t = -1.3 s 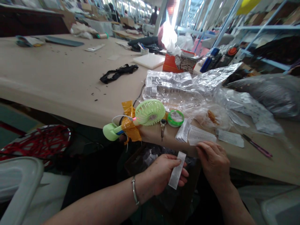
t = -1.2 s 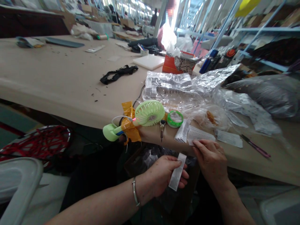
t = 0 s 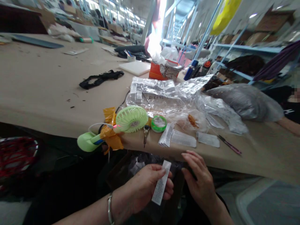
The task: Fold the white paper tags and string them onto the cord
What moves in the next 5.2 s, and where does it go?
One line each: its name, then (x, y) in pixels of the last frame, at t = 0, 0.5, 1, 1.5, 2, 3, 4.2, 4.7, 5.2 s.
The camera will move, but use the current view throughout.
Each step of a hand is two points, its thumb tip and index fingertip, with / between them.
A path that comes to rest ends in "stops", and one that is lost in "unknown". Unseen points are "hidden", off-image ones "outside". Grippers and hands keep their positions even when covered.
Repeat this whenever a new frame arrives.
white paper tag: (162, 182) (160, 186) (160, 189) (164, 192) (158, 188) (160, 204) (148, 192) (145, 166) (142, 152)
white paper tag: (209, 139) (209, 139) (208, 138) (181, 172) hidden hidden hidden hidden hidden
left hand: (171, 168)/(172, 175) (168, 173)/(168, 179) (167, 175)/(167, 182) (171, 179)/(173, 185) (163, 179)/(163, 181) (171, 194)/(169, 205) (157, 179)/(158, 190) (147, 172)/(147, 179) (141, 149)/(142, 156)
right hand: (185, 168)/(182, 156) (201, 156)/(203, 150) (204, 145)/(204, 152) (186, 185)/(181, 182) (164, 201)/(157, 201) (168, 203)/(162, 187) (159, 177)/(158, 171) (150, 164)/(151, 167) (146, 151)/(146, 152)

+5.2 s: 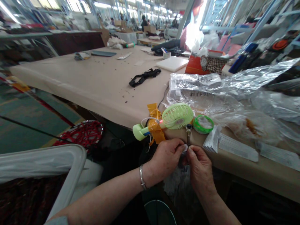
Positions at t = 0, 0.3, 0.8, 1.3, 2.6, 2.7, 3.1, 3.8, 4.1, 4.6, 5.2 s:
white paper tag: (185, 149) (185, 148) (185, 153) (182, 160) hidden hidden hidden hidden hidden hidden hidden
white paper tag: hidden hidden hidden (212, 140) (211, 173) (212, 169) (206, 182) (210, 189) (206, 189) (210, 191) (205, 188)
white paper tag: hidden hidden hidden hidden (241, 147) (241, 147) (239, 157) hidden hidden hidden hidden
white paper tag: (280, 156) (280, 156) (280, 156) (280, 156) (280, 156) (280, 156) (280, 156) (280, 156) (282, 152) (260, 180) hidden
left hand: (184, 147)/(185, 154) (184, 145)/(185, 153) (184, 150)/(186, 159) (179, 157)/(182, 163) (218, 163)/(217, 166) (216, 165)/(218, 169) (214, 170)/(217, 174) (223, 178)/(222, 182) (212, 177)/(216, 182) (219, 180)/(222, 186) (218, 178)/(218, 181)
right hand: (189, 149)/(187, 150) (189, 148)/(188, 148) (189, 153)/(188, 155) (221, 156)/(217, 149) (222, 189)/(214, 185) (224, 181)/(220, 169) (238, 165)/(233, 161) (235, 189)/(233, 178) (260, 168)/(274, 153) (261, 189)/(259, 187) (208, 193)/(202, 195)

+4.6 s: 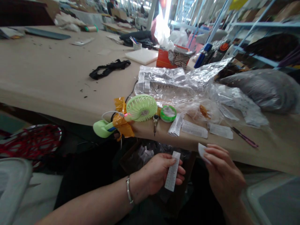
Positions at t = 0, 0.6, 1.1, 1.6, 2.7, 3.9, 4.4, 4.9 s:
white paper tag: (172, 171) (167, 170) (168, 178) (165, 183) (160, 175) (160, 182) stops
left hand: (179, 160)/(182, 164) (176, 158)/(177, 161) (178, 168)/(179, 175) (177, 173)/(174, 179) (170, 171)/(168, 177) (170, 175)/(171, 183) (170, 175)/(169, 184) (171, 177)/(168, 187)
right hand: (205, 159)/(202, 157) (170, 173)/(165, 176) (177, 173)/(171, 157) (169, 178)/(167, 171) (168, 163)/(169, 165) (172, 170)/(168, 157) (171, 174)/(167, 163) (167, 180)/(162, 162)

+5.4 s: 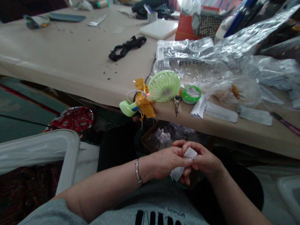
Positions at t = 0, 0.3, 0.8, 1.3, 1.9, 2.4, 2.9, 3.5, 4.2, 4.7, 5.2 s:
white paper tag: (184, 164) (183, 163) (180, 146) (174, 127) (172, 119) (173, 119) (172, 128) hidden hidden hidden hidden
white paper tag: hidden hidden hidden hidden hidden hidden hidden hidden (202, 110) (193, 136) (194, 139)
white paper tag: hidden hidden hidden hidden hidden hidden hidden hidden (223, 111) (223, 111) (215, 125)
left hand: (198, 160)/(196, 169) (199, 161)/(195, 168) (189, 143)/(186, 153) (174, 128)/(177, 131) (171, 116)/(171, 125) (172, 116)/(171, 125) (171, 122)/(173, 128) (167, 136)/(171, 139) (188, 145)/(190, 148) (199, 128)/(201, 132) (202, 132)/(203, 135)
right hand: (190, 165)/(185, 154) (191, 160)/(181, 145) (186, 139)/(187, 143) (177, 126)/(178, 130) (176, 118)/(176, 120) (177, 118)/(177, 120) (181, 128)/(179, 126) (198, 100)/(197, 93) (207, 125)/(203, 122) (208, 131)/(209, 119) (216, 131)/(212, 129)

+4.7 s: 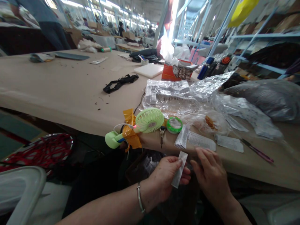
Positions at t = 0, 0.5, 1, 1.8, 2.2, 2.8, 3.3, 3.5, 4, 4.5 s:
white paper tag: (180, 169) (181, 173) (178, 175) (173, 183) (171, 185) (171, 188) (175, 187) (175, 186) (174, 185) (173, 200)
white paper tag: (202, 142) (197, 157) hidden hidden hidden hidden hidden hidden hidden hidden
white paper tag: (230, 143) (230, 143) (230, 143) (224, 146) (225, 148) (232, 154) hidden hidden hidden hidden
left hand: (184, 159)/(187, 163) (187, 164)/(189, 167) (185, 164)/(185, 167) (177, 172)/(179, 176) (176, 174)/(177, 177) (178, 176)/(178, 181) (185, 177)/(182, 178) (183, 178)/(181, 179) (180, 173)/(181, 178) (184, 187)/(183, 196)
right hand: (193, 162)/(192, 150) (200, 163)/(196, 161) (209, 158)/(204, 149) (229, 143)/(226, 136) (230, 154)/(228, 145) (234, 164)/(228, 157) (179, 193)/(173, 192) (180, 195)/(172, 194) (183, 191)/(181, 185) (179, 181)/(181, 184)

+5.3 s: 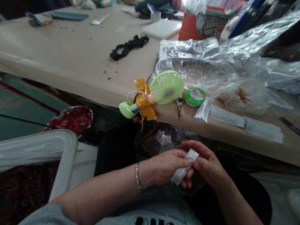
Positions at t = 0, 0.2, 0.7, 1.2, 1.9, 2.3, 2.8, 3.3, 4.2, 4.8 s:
white paper tag: (185, 167) (182, 163) (178, 162) (174, 157) (174, 124) (175, 121) (176, 123) (172, 134) hidden hidden
white paper tag: hidden hidden hidden hidden hidden hidden hidden (201, 108) (203, 111) (199, 139)
left hand: (199, 161)/(196, 169) (196, 158)/(192, 165) (191, 153)/(189, 160) (185, 146)/(186, 155) (173, 124)/(174, 131) (175, 119)/(174, 128) (175, 121)/(176, 131) (170, 132)/(170, 140) (175, 147)/(179, 150) (203, 129)/(204, 136)
right hand: (192, 160)/(186, 146) (192, 157)/(189, 143) (190, 153)/(187, 141) (183, 144)/(183, 145) (177, 124)/(176, 128) (178, 121)/(178, 122) (179, 123)/(178, 124) (206, 122)/(202, 118) (205, 127)/(203, 120) (205, 155)/(197, 152)

